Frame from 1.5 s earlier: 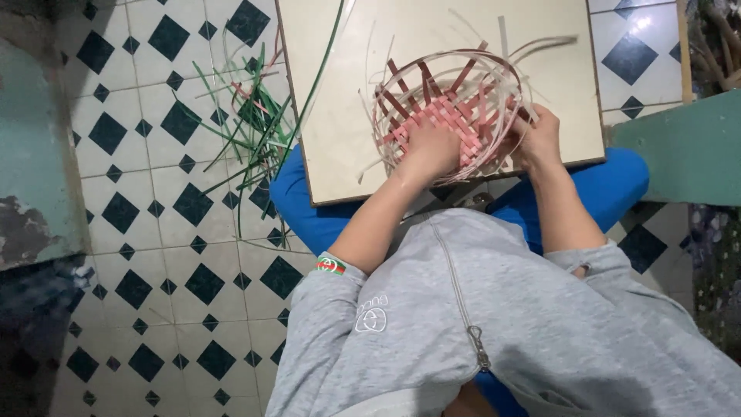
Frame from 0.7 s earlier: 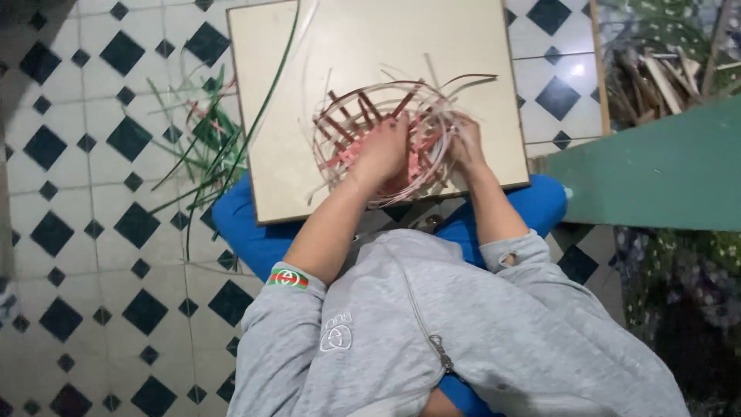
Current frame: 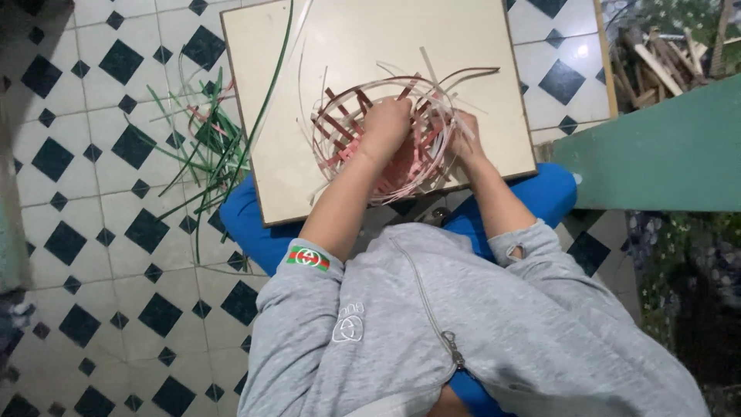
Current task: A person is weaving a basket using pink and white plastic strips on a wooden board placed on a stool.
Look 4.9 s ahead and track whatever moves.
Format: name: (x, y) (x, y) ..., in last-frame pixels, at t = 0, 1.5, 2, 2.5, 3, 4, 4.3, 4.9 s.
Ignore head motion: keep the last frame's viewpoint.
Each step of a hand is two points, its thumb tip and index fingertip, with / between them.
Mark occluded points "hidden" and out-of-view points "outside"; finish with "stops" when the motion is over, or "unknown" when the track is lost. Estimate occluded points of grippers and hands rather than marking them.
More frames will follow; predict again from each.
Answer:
left hand: (402, 114)/(404, 115) (385, 117)/(396, 115) (386, 118)/(396, 107) (389, 125)/(394, 118) (387, 129)/(398, 111) (399, 126)/(401, 110) (403, 120)/(400, 109) (397, 128)/(402, 109)
right hand: (432, 128)/(438, 130) (439, 120)/(446, 130) (440, 136)/(444, 139) (434, 140)/(428, 128) (431, 111)/(422, 124) (423, 88)/(427, 90) (451, 87)/(452, 89) (453, 100)/(456, 102)

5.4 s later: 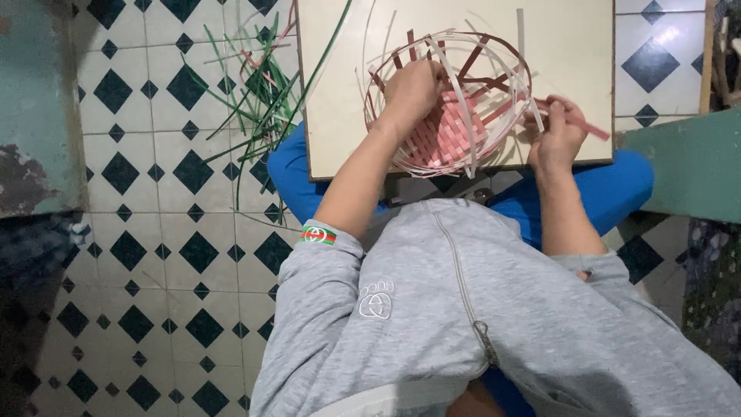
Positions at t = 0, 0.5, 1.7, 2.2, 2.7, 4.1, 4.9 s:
left hand: (427, 87)/(434, 94) (436, 63)/(433, 72) (444, 162)/(452, 118) (445, 135)/(453, 104) (447, 140)/(448, 112) (444, 124)/(448, 104) (451, 115)/(462, 94)
right hand: (556, 100)/(551, 99) (583, 159)/(588, 147) (523, 134)/(537, 118) (505, 58)/(508, 60) (518, 68)/(516, 53) (483, 88)/(480, 78) (483, 86)/(476, 83)

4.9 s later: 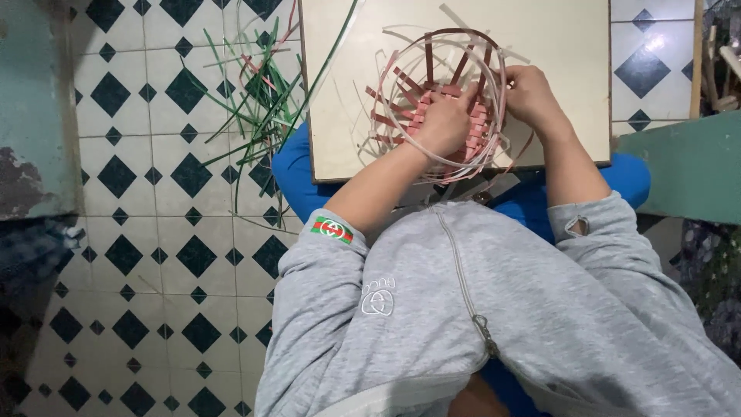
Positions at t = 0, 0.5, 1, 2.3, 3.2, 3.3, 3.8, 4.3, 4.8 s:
left hand: (458, 119)/(468, 99) (457, 106)/(469, 93) (449, 106)/(461, 87) (453, 139)/(454, 75) (451, 136)/(452, 89) (447, 132)/(452, 87) (443, 101)/(466, 65) (479, 83)/(470, 81) (481, 77)/(474, 80)
right hand: (490, 91)/(484, 88) (490, 93)/(487, 90) (488, 90)/(484, 90) (543, 96)/(536, 91) (516, 90)/(510, 90) (509, 89)/(504, 88) (498, 82)/(496, 87) (519, 90)/(512, 90) (501, 87)/(497, 88)

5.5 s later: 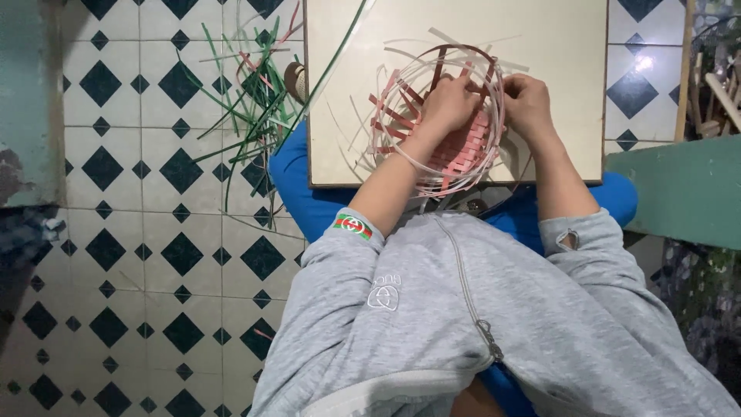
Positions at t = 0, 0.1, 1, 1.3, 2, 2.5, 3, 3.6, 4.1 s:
pink and white woven basket: (447, 125) (442, 125) (442, 124) (443, 125) (439, 120) (437, 118) (442, 108) stops
left hand: (480, 94)/(470, 77) (476, 84)/(475, 83) (450, 76)/(449, 78) (451, 70)/(448, 72) (452, 92)/(451, 101) (448, 93)/(449, 74) (444, 71)/(436, 73) (455, 73)/(457, 75) (449, 77)/(460, 80)
right hand: (491, 88)/(493, 95) (490, 89)/(492, 92) (471, 78)/(473, 93) (461, 73)/(470, 83) (448, 74)/(447, 79) (455, 67)/(483, 79) (471, 66)/(484, 80) (468, 64)/(483, 83) (487, 89)/(482, 88)

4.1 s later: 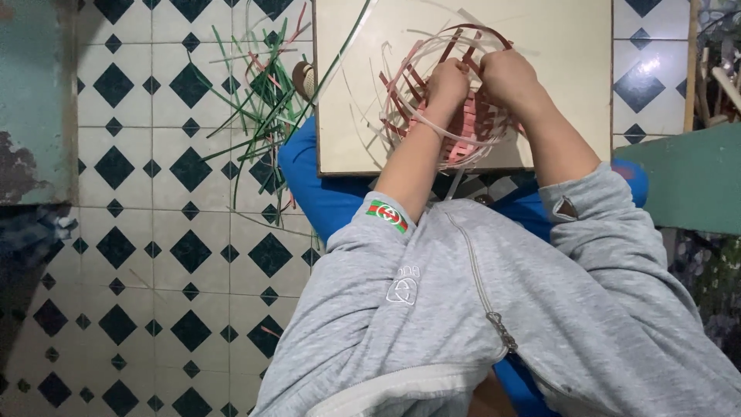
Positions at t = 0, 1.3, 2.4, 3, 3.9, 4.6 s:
pink and white woven basket: (454, 102) (448, 108) (437, 97) (453, 99) stops
left hand: (456, 73)/(468, 75) (451, 73)/(449, 66) (445, 111)/(439, 114) (473, 147)/(460, 143) stops
right hand: (494, 84)/(489, 84) (466, 78)/(471, 82) (459, 66)/(455, 69) (439, 73)/(441, 81) (428, 70)/(423, 65) (426, 77)/(436, 77)

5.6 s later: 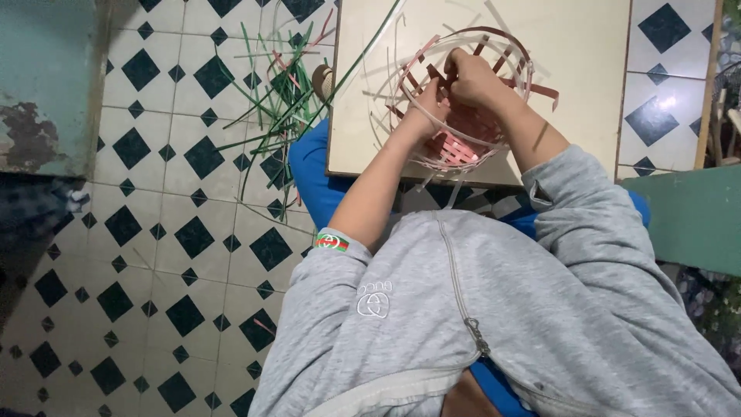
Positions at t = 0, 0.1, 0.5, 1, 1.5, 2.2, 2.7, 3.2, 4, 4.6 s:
pink and white woven basket: (463, 109) (464, 107) (462, 106) (462, 105) (462, 110) (471, 113) (465, 113) (466, 88) (476, 87) (476, 111)
left hand: (445, 105)/(435, 76) (446, 100)/(435, 79) (446, 104)/(435, 82) (436, 83)/(443, 84) (444, 92)/(435, 88) (448, 110)/(461, 108) (343, 120)/(343, 113) (427, 126)/(419, 118) (456, 127)/(408, 93) (443, 47)/(475, 14)
right hand: (462, 85)/(449, 73) (461, 85)/(449, 74) (445, 77)/(446, 82) (451, 79)/(444, 80) (463, 71)/(457, 77) (551, 114)/(557, 99) (523, 172)/(540, 161) (515, 115)/(531, 71) (476, 124)/(489, 131) (596, 160)/(562, 125)

